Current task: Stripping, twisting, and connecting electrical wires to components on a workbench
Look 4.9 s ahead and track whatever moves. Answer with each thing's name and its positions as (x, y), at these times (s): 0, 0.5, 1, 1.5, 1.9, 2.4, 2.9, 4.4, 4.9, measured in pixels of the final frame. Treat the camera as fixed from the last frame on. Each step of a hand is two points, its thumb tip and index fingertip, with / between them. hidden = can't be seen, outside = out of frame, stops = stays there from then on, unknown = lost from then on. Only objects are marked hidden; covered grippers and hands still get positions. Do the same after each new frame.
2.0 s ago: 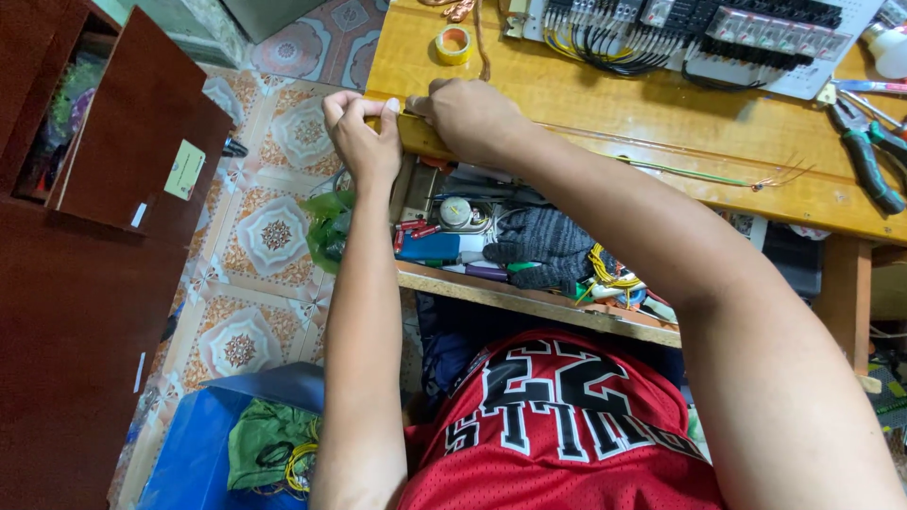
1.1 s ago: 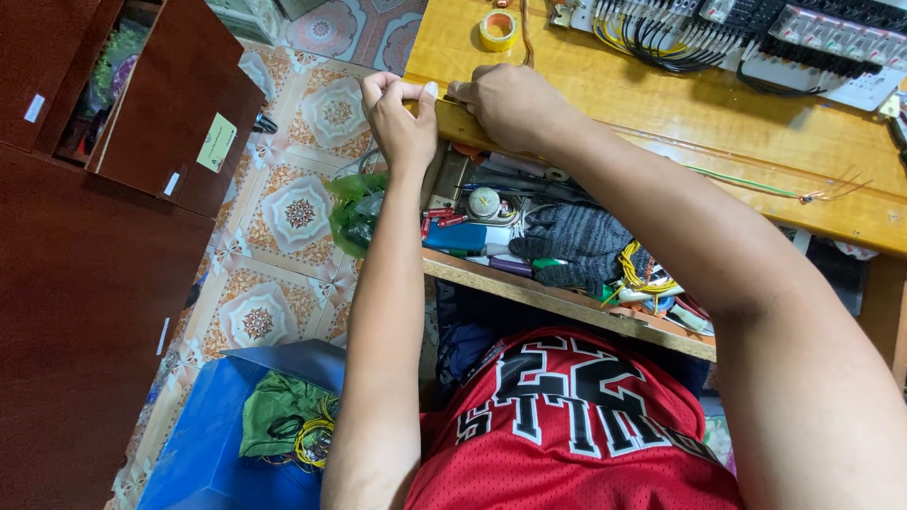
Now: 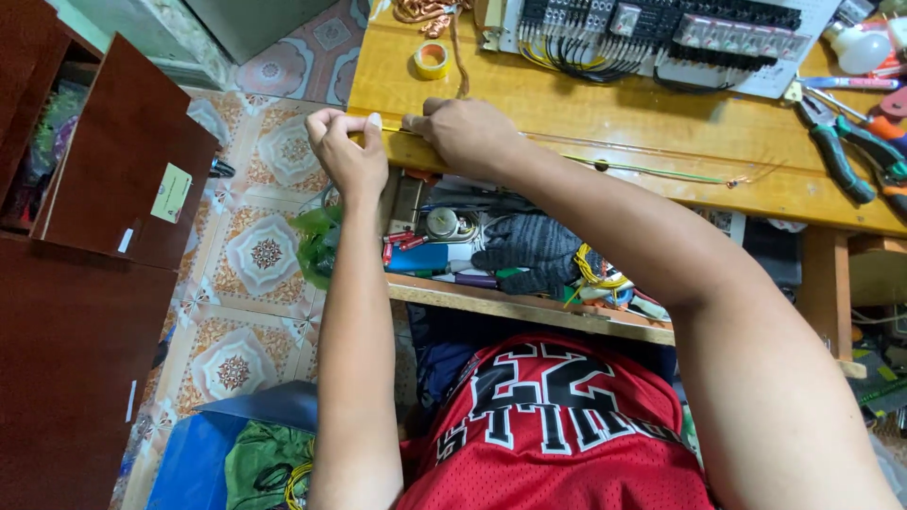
green and yellow wire: (572, 159) (588, 163) (609, 162) (575, 159) (596, 162) (589, 161) (597, 162) (423, 128) (420, 129)
small dark blade: (407, 129) (405, 127) (402, 125) (404, 124) (410, 127) (417, 127) (424, 128) (443, 126) (445, 127)
left hand: (371, 122)/(364, 130) (376, 122)/(368, 129) (383, 123)/(389, 125) (375, 112)/(385, 123) stops
right hand: (425, 131)/(421, 135) (423, 135)/(405, 123) (419, 127)/(404, 122) (429, 130)/(404, 113) (428, 130)/(413, 121) (444, 133)/(421, 119) (444, 134)/(434, 129) (460, 126)/(442, 118) (464, 128)/(441, 119)

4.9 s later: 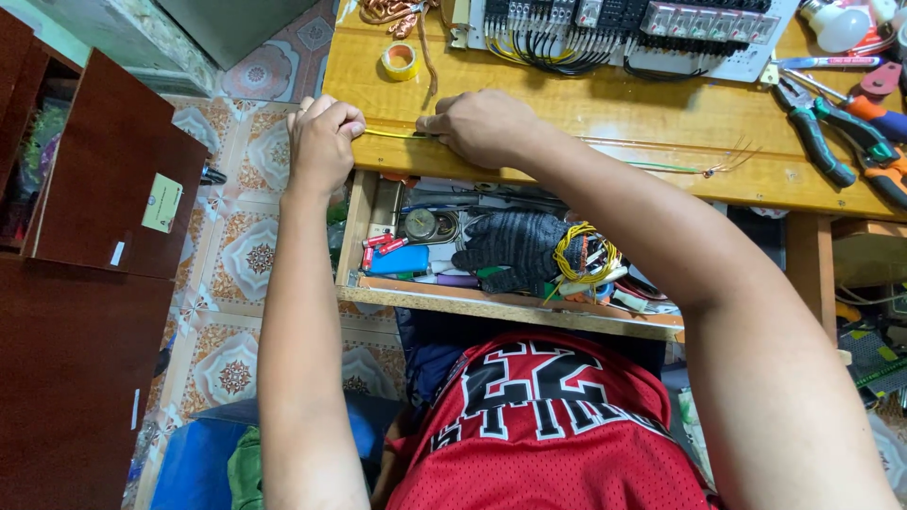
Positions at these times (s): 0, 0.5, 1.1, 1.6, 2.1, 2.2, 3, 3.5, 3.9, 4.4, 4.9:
green and yellow wire: (397, 135) (408, 136) (414, 133) (426, 134) (428, 134) (429, 136) (429, 135) (427, 134) (430, 135) stops
small dark blade: (421, 132) (421, 132) (420, 130) (430, 130) (432, 130) (431, 131) (435, 131) (437, 131) (436, 132) (445, 133) (449, 134)
left hand: (353, 125)/(357, 130) (397, 132)/(379, 126) (405, 129)/(388, 125) (407, 124)/(388, 132) (408, 128)/(389, 132) (408, 129)/(389, 133) (404, 127)/(388, 133) (405, 124)/(389, 131) stops
right hand: (440, 132)/(417, 123) (434, 131)/(417, 125) (436, 131)/(420, 123) (446, 132)/(425, 122) (452, 134)/(443, 133) (453, 134)/(443, 132) (453, 134)/(431, 123) (454, 133)/(433, 124) (451, 131)/(432, 123) (464, 136)/(441, 123) (471, 136)/(446, 124)

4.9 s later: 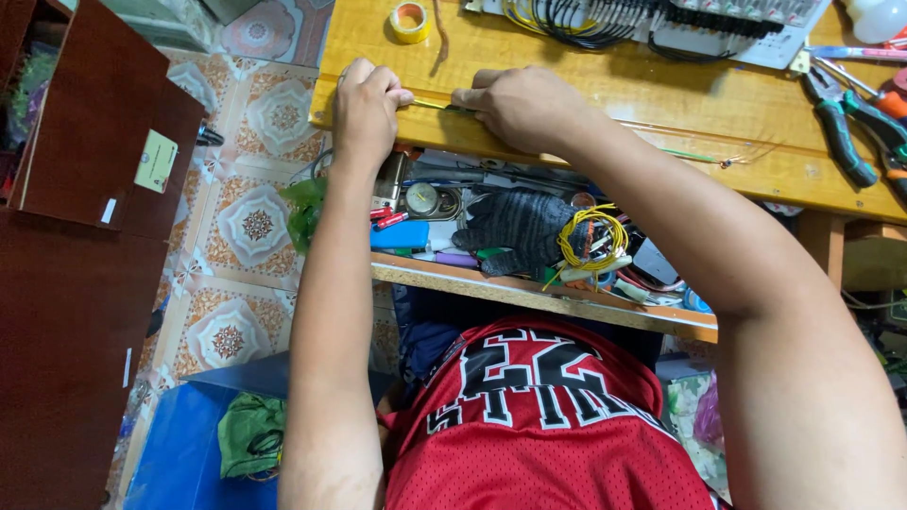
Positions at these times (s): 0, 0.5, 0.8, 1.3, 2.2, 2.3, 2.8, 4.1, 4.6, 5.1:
green and yellow wire: (441, 106) (453, 107) (459, 111) (448, 107) (449, 107) (450, 106) (448, 103) (450, 118) stops
left hand: (405, 88)/(389, 103) (404, 87)/(387, 103) (406, 93)/(390, 104) (404, 90)/(389, 104) (402, 88)/(390, 105) (403, 89)/(391, 105) (422, 102)/(404, 91) (401, 103)/(399, 112) stops
right hand: (479, 110)/(453, 95) (491, 116)/(469, 101) (489, 116)/(467, 97) (489, 116)/(466, 97) (489, 115)/(467, 97) (488, 113)/(468, 97) (489, 110)/(472, 106) (485, 124)/(467, 108) stops

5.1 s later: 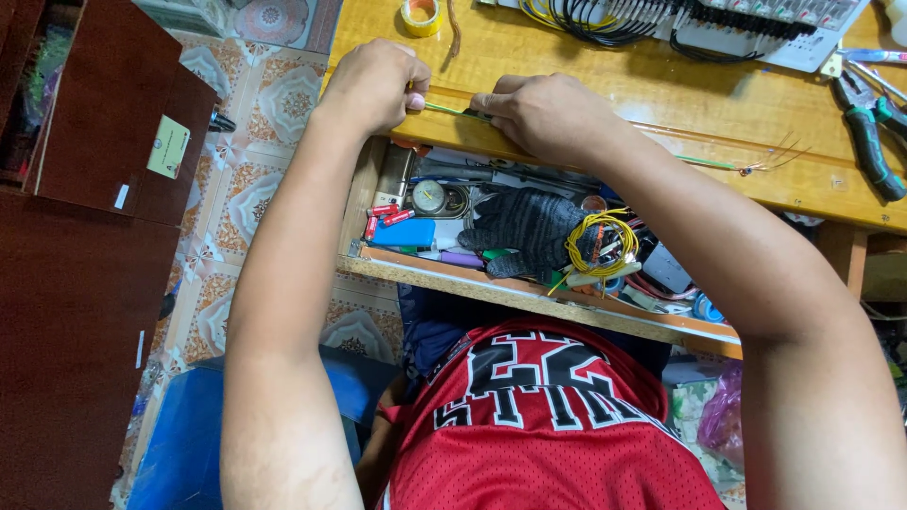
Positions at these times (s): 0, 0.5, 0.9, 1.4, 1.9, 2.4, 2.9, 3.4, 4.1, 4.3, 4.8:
green and yellow wire: (456, 112) (458, 109) (457, 110) (461, 111) (463, 113) (464, 113) (465, 113) (470, 115) (470, 116) (471, 118) (478, 120)
small dark blade: (473, 112) (474, 110) (473, 112) (478, 112) (479, 113) (481, 115) (482, 112) (486, 114) (485, 116) (487, 117) (496, 121)
left hand: (413, 98)/(411, 101) (416, 95)/(416, 98) (419, 99)/(418, 97) (419, 95)/(416, 98) (419, 95)/(417, 97) (419, 97)/(418, 97) (438, 105)/(408, 106) (453, 96)/(403, 112) (415, 91)/(401, 114) stops
right hand: (498, 120)/(475, 103) (499, 124)/(479, 104) (502, 118)/(486, 117) (500, 120)/(485, 107) (501, 124)/(484, 106) (504, 127)/(488, 109) (502, 121)/(485, 106) (506, 120)/(486, 103) (510, 126)/(488, 107) (512, 125)/(490, 106) (517, 129)/(497, 110)

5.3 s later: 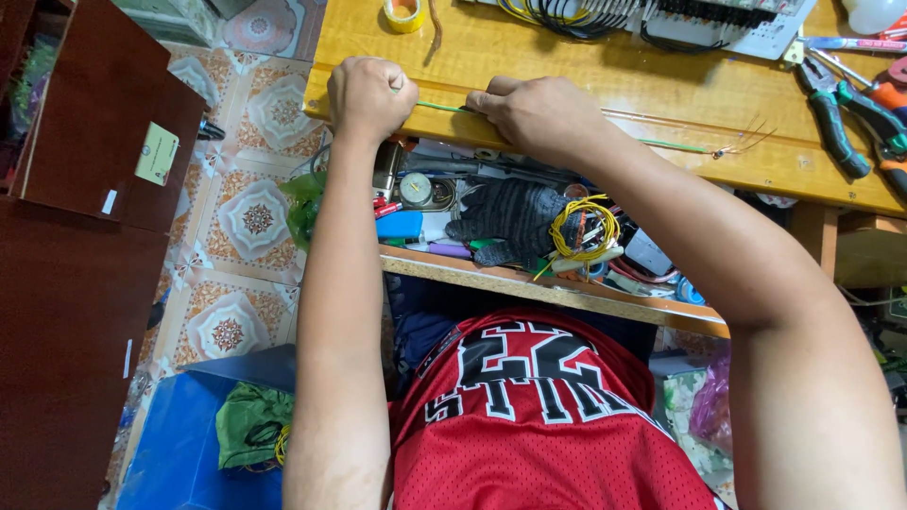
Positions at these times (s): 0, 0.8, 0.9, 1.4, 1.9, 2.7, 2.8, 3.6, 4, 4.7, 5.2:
green and yellow wire: (455, 109) (454, 106) (454, 107) (458, 108) (464, 108) (477, 112) (479, 114) (492, 114) (493, 117) (501, 120) (503, 119)
small dark blade: (469, 108) (468, 106) (468, 105) (473, 108) (479, 108) (492, 111) (495, 112) (509, 114) (513, 116) (520, 121) (520, 120)
right hand: (493, 117)/(476, 99) (490, 110)/(474, 97) (489, 110)/(472, 95) (497, 110)/(475, 98) (503, 112)/(481, 99) (513, 117)/(498, 100) (515, 120)/(498, 100) (534, 120)/(510, 98) (535, 123)/(521, 116) (544, 135)/(523, 112) (545, 135)/(523, 110)

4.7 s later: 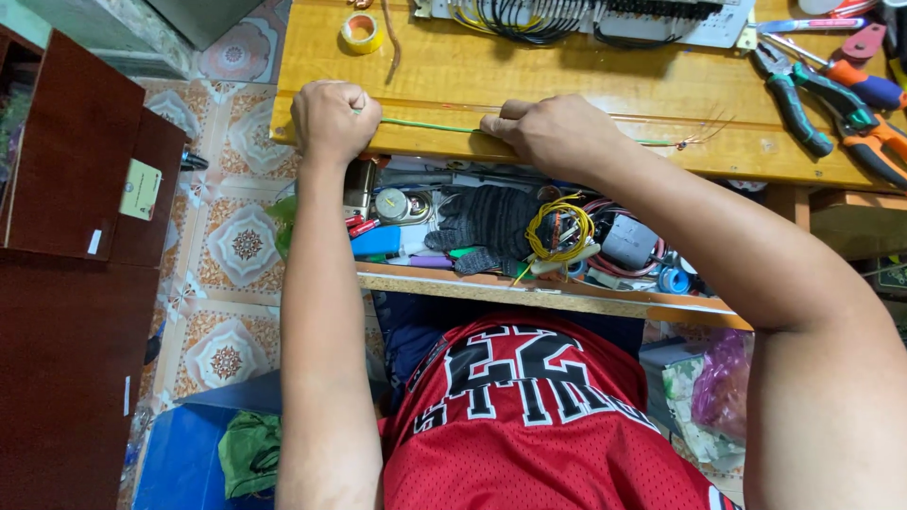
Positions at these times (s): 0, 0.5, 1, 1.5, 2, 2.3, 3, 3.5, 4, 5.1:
green and yellow wire: (468, 130) (469, 129) (474, 129) (482, 131) (480, 128) (481, 130) (482, 127) (482, 130) (486, 129) (495, 130)
small dark blade: (485, 130) (485, 129) (491, 128) (499, 129) (498, 129) (499, 131) (499, 127) (499, 128) (502, 129) (514, 129)
left hand: (362, 102)/(343, 120) (360, 103)/(345, 122) (361, 104)/(346, 123) (362, 104)/(345, 126) (378, 85)/(351, 111) (433, 119)/(407, 100) (447, 133)/(457, 118) (465, 123)/(455, 127) (457, 111)/(453, 119) (457, 111)/(454, 119)
right hand: (509, 142)/(487, 121) (510, 141)/(486, 119) (513, 144)/(493, 120) (526, 137)/(507, 130) (525, 141)/(506, 123) (526, 143)/(505, 123) (523, 137)/(506, 132) (525, 136)/(509, 127) (527, 145)/(504, 120) (537, 136)/(515, 121)

